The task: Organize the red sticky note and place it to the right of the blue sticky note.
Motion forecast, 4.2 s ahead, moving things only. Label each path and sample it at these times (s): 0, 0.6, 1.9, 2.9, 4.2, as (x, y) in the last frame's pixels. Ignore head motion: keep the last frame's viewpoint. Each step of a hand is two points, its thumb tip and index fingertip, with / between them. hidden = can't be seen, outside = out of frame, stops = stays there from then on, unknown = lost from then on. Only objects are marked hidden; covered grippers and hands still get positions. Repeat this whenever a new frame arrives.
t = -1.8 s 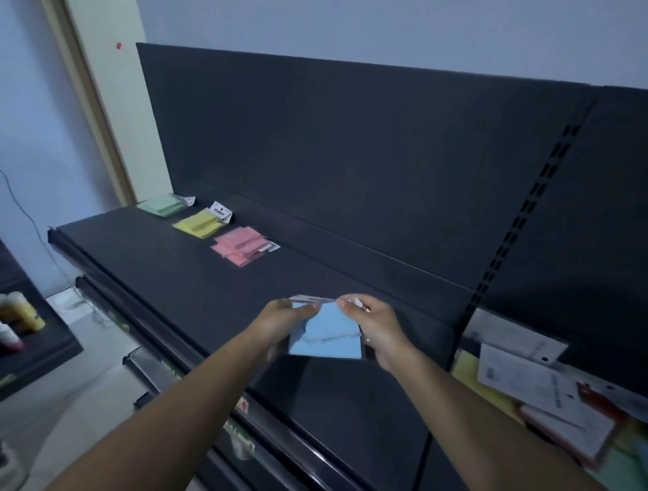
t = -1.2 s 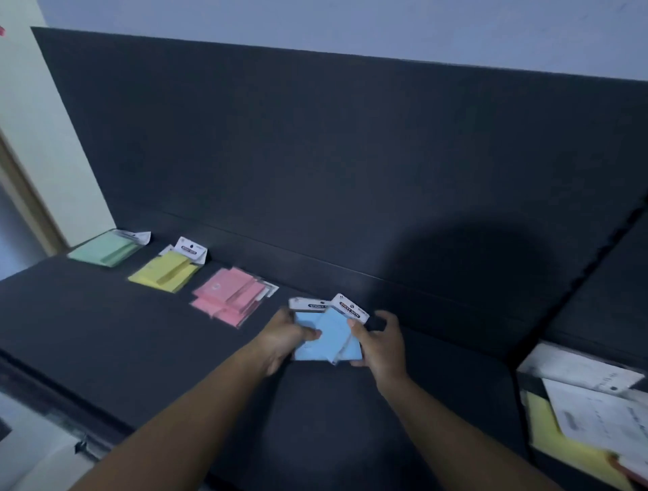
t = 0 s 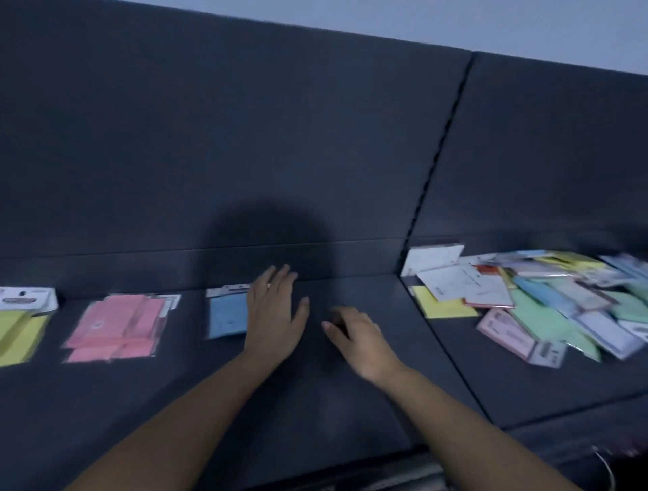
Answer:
red sticky note packs: (454, 280) (454, 280) (451, 280) (447, 264) (325, 295)
left hand: (304, 295)/(294, 271) (480, 329)/(471, 309) (462, 296)/(435, 266) (474, 267)/(471, 267) (324, 301)/(307, 286)
right hand: (323, 319)/(328, 304) (552, 369)/(545, 355) (489, 278)/(479, 271) (484, 274)/(482, 268) (347, 290)/(354, 279)

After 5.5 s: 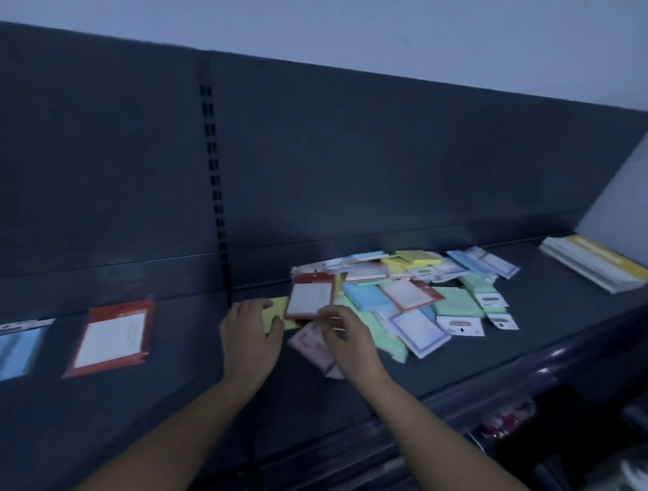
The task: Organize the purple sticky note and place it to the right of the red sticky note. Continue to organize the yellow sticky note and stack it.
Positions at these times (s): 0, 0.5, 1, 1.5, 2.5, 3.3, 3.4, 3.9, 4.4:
purple sticky note packs: (419, 331) (416, 331) (405, 336) (415, 338) (198, 355) (191, 323) (191, 324) (190, 322) (183, 323)
left hand: (272, 318)/(269, 304) (351, 308)/(347, 302) (328, 272)/(330, 266) (328, 260)/(325, 261) (188, 384)/(165, 349) (190, 348)/(156, 315) (190, 348)/(161, 316) (207, 353)/(199, 320) (265, 319)/(243, 293)
right hand: (326, 328)/(317, 315) (440, 333)/(439, 323) (406, 322)/(420, 323) (430, 327)/(435, 333) (230, 365)/(219, 364) (198, 325)/(213, 299) (199, 324)/(212, 301) (224, 337)/(211, 320) (391, 341)/(405, 327)

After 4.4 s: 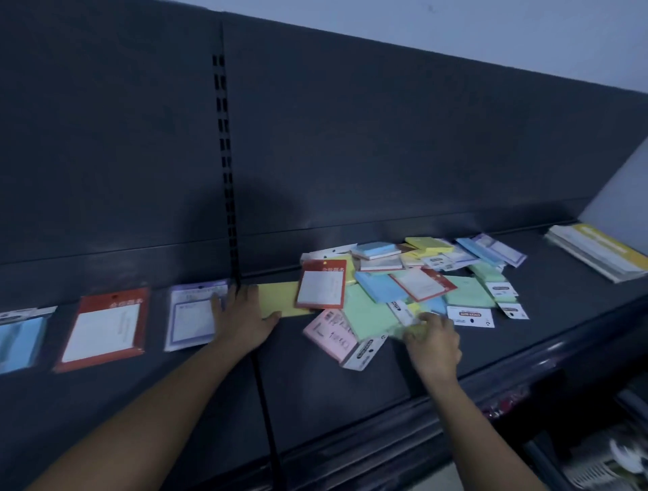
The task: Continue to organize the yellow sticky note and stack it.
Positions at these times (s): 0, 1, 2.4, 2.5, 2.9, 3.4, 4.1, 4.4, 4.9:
large yellow sticky note pack: (280, 299) (201, 370) outside outside outside outside outside outside outside
small yellow sticky note pack: (415, 320) (342, 386) outside outside outside outside outside hidden hidden
left hand: (277, 308)/(252, 280) (174, 373)/(168, 363) outside outside outside outside outside outside outside
right hand: (407, 331)/(419, 317) (352, 365)/(354, 362) outside outside outside outside outside outside outside

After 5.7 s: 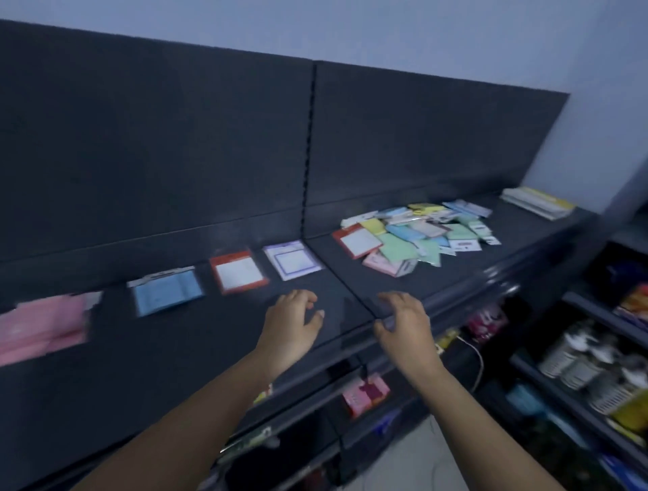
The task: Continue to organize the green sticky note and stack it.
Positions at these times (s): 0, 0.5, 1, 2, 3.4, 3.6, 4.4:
large green sticky note pack: (397, 248) (397, 248) (397, 248) (394, 254) (349, 296) (267, 352) outside
small green sticky note pack: (470, 221) (470, 221) (470, 221) (463, 218) (363, 284) (292, 323) (19, 418)
left hand: (320, 304)/(315, 291) (420, 282)/(409, 262) (401, 255)/(395, 239) (404, 253)/(384, 231) (346, 281)/(331, 281) (266, 329)/(252, 328) outside
right hand: (378, 318)/(377, 290) (467, 310)/(468, 288) (439, 258)/(440, 247) (458, 219)/(464, 218) (350, 268)/(346, 252) (300, 306)/(299, 294) (12, 396)/outside

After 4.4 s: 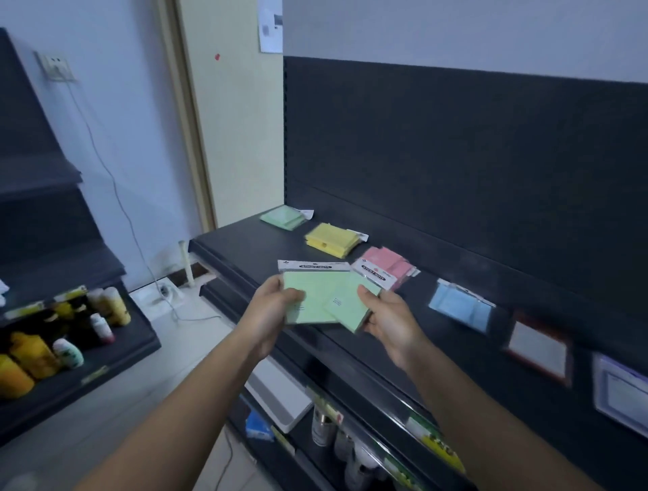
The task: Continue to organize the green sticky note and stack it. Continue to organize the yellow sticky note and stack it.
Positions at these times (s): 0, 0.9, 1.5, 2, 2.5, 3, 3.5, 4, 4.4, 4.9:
large green sticky note pack: (312, 295) (282, 221) (278, 215) (281, 216) stops
small green sticky note pack: (351, 300) (295, 221) (286, 211) (290, 214) (289, 208) stops
left hand: (300, 295)/(304, 280) (266, 216)/(267, 199) (269, 206)/(273, 199) (272, 205)/(273, 200) (331, 236)/(334, 215) (572, 422)/(581, 388) outside outside outside outside
right hand: (357, 287)/(350, 282) (301, 219)/(302, 217) (293, 207)/(304, 204) (297, 212)/(308, 207) (355, 245)/(353, 226) outside outside outside outside outside

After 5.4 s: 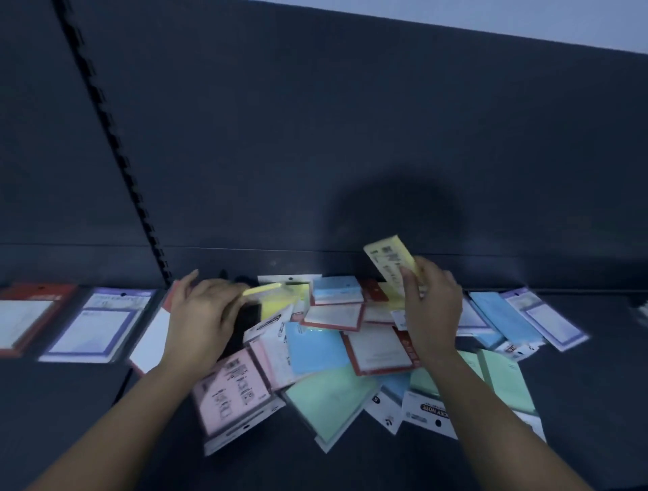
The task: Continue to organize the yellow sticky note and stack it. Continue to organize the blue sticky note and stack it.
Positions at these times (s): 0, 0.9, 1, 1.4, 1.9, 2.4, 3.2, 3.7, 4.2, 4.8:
rectangular yellow sticky note pack: (263, 291) outside outside outside outside outside outside outside outside hidden
square yellow sticky note pack: (393, 263) outside outside outside outside outside outside outside outside hidden
left hand: (238, 297)/(243, 293) outside outside outside outside outside outside outside outside outside
right hand: (408, 269)/(410, 259) (51, 333)/(48, 318) outside outside outside outside outside outside outside outside

